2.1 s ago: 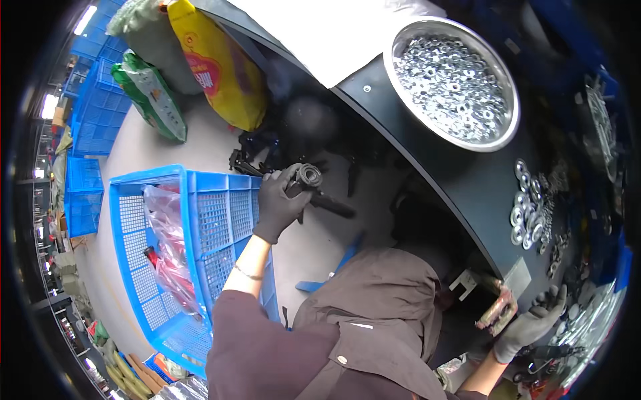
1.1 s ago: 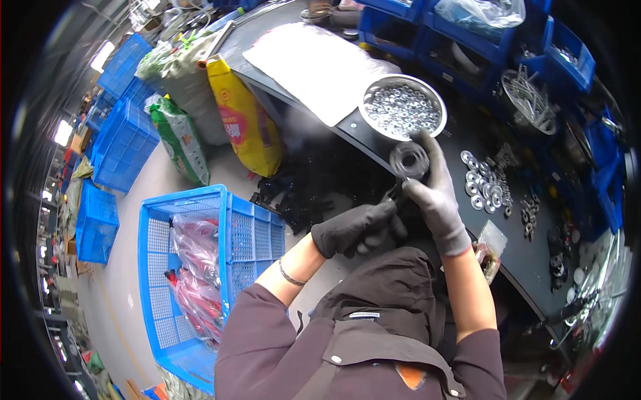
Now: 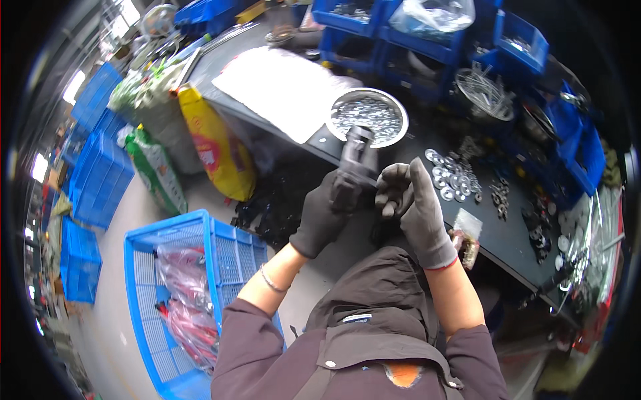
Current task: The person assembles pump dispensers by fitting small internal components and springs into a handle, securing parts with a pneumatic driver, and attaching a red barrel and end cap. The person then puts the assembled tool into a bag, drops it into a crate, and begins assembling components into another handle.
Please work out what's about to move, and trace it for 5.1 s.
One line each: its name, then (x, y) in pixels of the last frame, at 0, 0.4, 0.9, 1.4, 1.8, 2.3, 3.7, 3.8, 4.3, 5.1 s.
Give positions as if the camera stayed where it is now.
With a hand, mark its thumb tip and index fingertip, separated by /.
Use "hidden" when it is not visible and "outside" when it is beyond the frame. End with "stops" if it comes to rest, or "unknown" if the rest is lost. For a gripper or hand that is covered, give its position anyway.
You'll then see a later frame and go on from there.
black pump gun handle: (356, 165) (404, 172) (475, 188) (492, 208) (480, 199) (476, 150) (477, 173) (478, 176) (483, 189) (471, 169)
left hand: (358, 192)/(351, 167) (408, 193)/(411, 188) (469, 210)/(475, 210) (481, 209)/(493, 221) (478, 208)/(487, 227) (467, 157)/(475, 156) (471, 194)/(470, 178) (472, 197)/(472, 181) (478, 217)/(480, 196) (472, 195)/(472, 180)
right hand: (406, 164)/(386, 170) (414, 201)/(408, 200) (476, 222)/(496, 178) (508, 135)/(513, 159) (477, 200)/(501, 164) (509, 191)/(510, 188) (562, 315)/(562, 315) (561, 317)/(561, 317) (565, 303)/(561, 305) (492, 178)/(497, 175)

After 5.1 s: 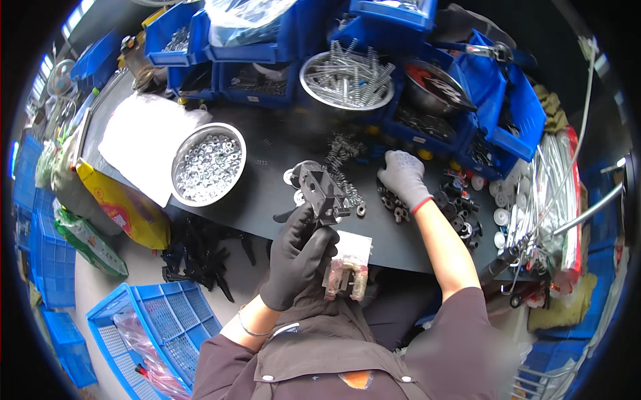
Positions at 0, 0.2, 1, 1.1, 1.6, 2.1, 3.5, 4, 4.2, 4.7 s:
black pump gun handle: (319, 195) (307, 184) (332, 197) (332, 206) (333, 192) (342, 196) (365, 190) (366, 176) (375, 184) (375, 193)
small blue-tipped plug: hidden (374, 171) (357, 221) (349, 224) (339, 205) (354, 209) (366, 205) (374, 182) (381, 188) hidden
small metal spring: hidden hidden hidden hidden hidden (366, 216) (368, 207) (378, 183) (385, 191) hidden
metal release lever with red tab: hidden hidden hidden hidden hidden hidden (439, 173) (395, 209) (396, 211) (388, 216)
left hand: (325, 229)/(326, 207) (316, 215)/(314, 194) (337, 233)/(335, 208) (331, 238)/(334, 217) (327, 210)/(338, 205) (345, 216)/(350, 209) (362, 211)/(364, 207) (372, 187)/(374, 192) (378, 195)/(379, 197) (373, 208)/(384, 200)
right hand: (382, 169)/(389, 163) (373, 177)/(377, 167) (345, 224)/(352, 223) (338, 227)/(344, 234) (378, 188)/(383, 183) (371, 225)/(372, 217) (446, 177)/(446, 169) (397, 230)/(408, 217) (392, 233)/(407, 222) (376, 235)/(390, 224)

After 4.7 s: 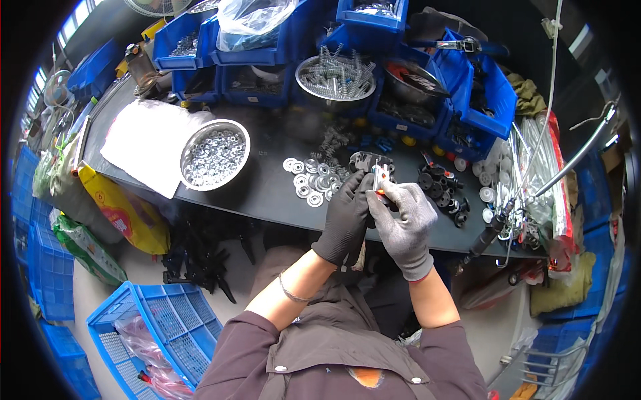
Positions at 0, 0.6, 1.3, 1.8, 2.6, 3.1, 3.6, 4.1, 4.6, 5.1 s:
black pump gun handle: (369, 168) (373, 167) (373, 202) (377, 199) (329, 162) (343, 175) (378, 221) (379, 220) (395, 215) (419, 177)
metal release lever with red tab: (382, 181) (390, 169) (382, 228) (379, 231) (332, 174) (342, 201) (377, 255) (374, 255) (390, 247) (423, 183)
small metal bushing: hidden hidden hidden hidden (388, 189) (392, 198) (399, 220) hidden hidden hidden
long hooked metal rod: hidden hidden hidden hidden hidden hidden hidden (531, 245) (495, 249) (504, 279)
left hand: (368, 180)/(377, 174) (385, 211)/(390, 177) (379, 242)/(381, 202) (375, 242)/(381, 203) (339, 191)/(332, 171) (343, 224)/(343, 179) (360, 268)/(375, 207) (365, 271)/(381, 227) (376, 265)/(389, 219) (430, 201)/(422, 180)
right hand: (373, 200)/(384, 187) (381, 193)/(392, 176) (384, 211)/(384, 178) (390, 209)/(386, 181) (382, 198)/(385, 191) (389, 205)/(393, 197) (395, 233)/(397, 215) (412, 239)/(406, 228) (493, 277)/(479, 275) (478, 315)/(494, 293)

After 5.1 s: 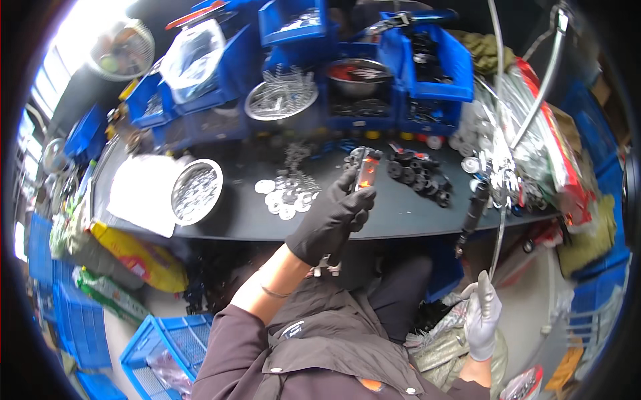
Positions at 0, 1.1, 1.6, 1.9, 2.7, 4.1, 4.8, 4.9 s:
black pump gun handle: (361, 168) (302, 146) (314, 143) (315, 137) (301, 131) (264, 158) (262, 154) (259, 150)
metal release lever with red tab: (367, 173) (327, 169) (334, 173) (336, 168) (320, 151) (270, 163) (284, 174) (283, 173)
long hooked metal rod: (498, 250) (389, 254) (416, 227) (399, 235) (374, 203) (389, 237) (360, 236) (358, 244)
left hand: (372, 189)/(371, 170) (329, 194)/(302, 146) (330, 195)/(310, 140) (326, 188)/(319, 140) (314, 171)/(301, 134) (270, 181)/(269, 153) (285, 198)/(263, 159) (285, 198)/(260, 157)
right hand: (477, 296)/(489, 268) (414, 289)/(399, 262) (444, 256)/(431, 238) (421, 265)/(413, 245) (403, 227)/(394, 208) (415, 282)/(406, 260) (394, 277)/(382, 254) (387, 283)/(374, 255)

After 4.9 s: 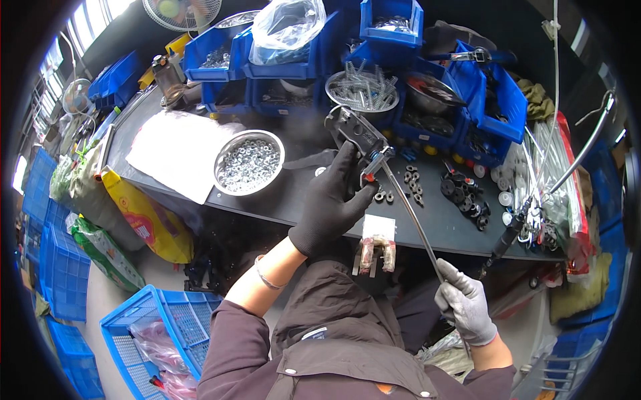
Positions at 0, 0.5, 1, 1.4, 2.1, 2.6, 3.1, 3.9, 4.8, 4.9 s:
black pump gun handle: (355, 135) (376, 145) (382, 131) (413, 111) (399, 115) (377, 115) (358, 133) (407, 181) (408, 184) (419, 171)
metal release lever with red tab: (375, 165) (386, 177) (393, 172) (424, 162) (415, 163) (396, 149) (372, 156) (405, 214) (409, 211) (424, 199)
long hooked metal rod: (429, 248) (440, 248) (436, 241) (445, 244) (457, 235) (452, 218) (438, 220) (538, 247) hidden hidden
long hooked metal rod: hidden hidden hidden hidden hidden hidden hidden hidden (507, 277) (530, 257)
left hand: (370, 190)/(353, 142) (372, 196)/(375, 144) (374, 184)/(377, 131) (402, 189)/(406, 107) (391, 185)/(394, 112) (382, 175)/(382, 122) (361, 165)/(367, 125) (386, 230)/(394, 183) (396, 234)/(407, 192) (421, 224)/(422, 180)
right hand: (443, 289)/(436, 261) (451, 280)/(448, 258) (441, 276)/(443, 254) (443, 293)/(448, 265) (463, 275)/(466, 251) (464, 248)/(465, 228) (455, 256)/(456, 236) (542, 188)/(538, 187) (520, 259)/(516, 251) (524, 260)/(524, 249)

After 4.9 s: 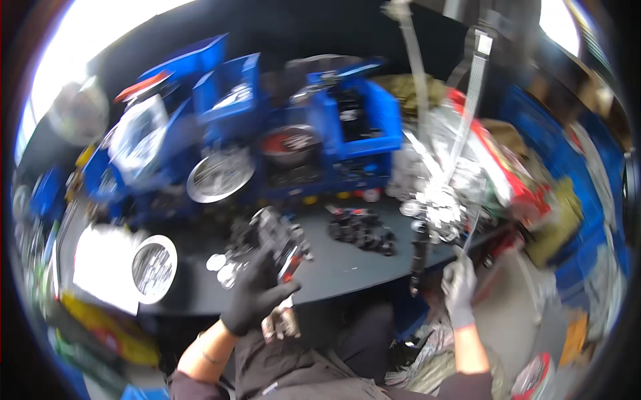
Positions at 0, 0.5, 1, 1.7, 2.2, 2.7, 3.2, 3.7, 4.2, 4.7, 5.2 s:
black pump gun handle: (275, 240) (262, 250) (237, 234) (251, 242) (255, 291) (260, 289) (243, 282) (260, 345) (302, 342) (295, 339) (292, 336)
metal release lever with red tab: (290, 264) (269, 259) (265, 253) (274, 278) (274, 330) (279, 328) (267, 315) hidden hidden hidden hidden
long hooked metal rod: (464, 255) (359, 293) (340, 303) (345, 311) (332, 339) (322, 337) (323, 333) (303, 333) (303, 334) (295, 333) (291, 329)
left hand: (295, 288)/(283, 246) (276, 281)/(268, 246) (269, 282)/(238, 239) (271, 290)/(242, 244) (272, 336)/(237, 293) (270, 335)/(245, 295) (264, 322)/(232, 281) (289, 391)/(296, 365) (301, 360)/(304, 360) (313, 364)/(308, 356) (309, 372)/(304, 363)
right hand: (456, 262)/(453, 250) (393, 314)/(388, 318) (365, 330)/(349, 311) (352, 326)/(339, 301) (346, 344)/(317, 332) (336, 345)/(310, 325) (333, 337)/(307, 323) (324, 324)/(326, 320) (314, 339)/(317, 318) (292, 345)/(294, 305) (288, 339)/(290, 311)

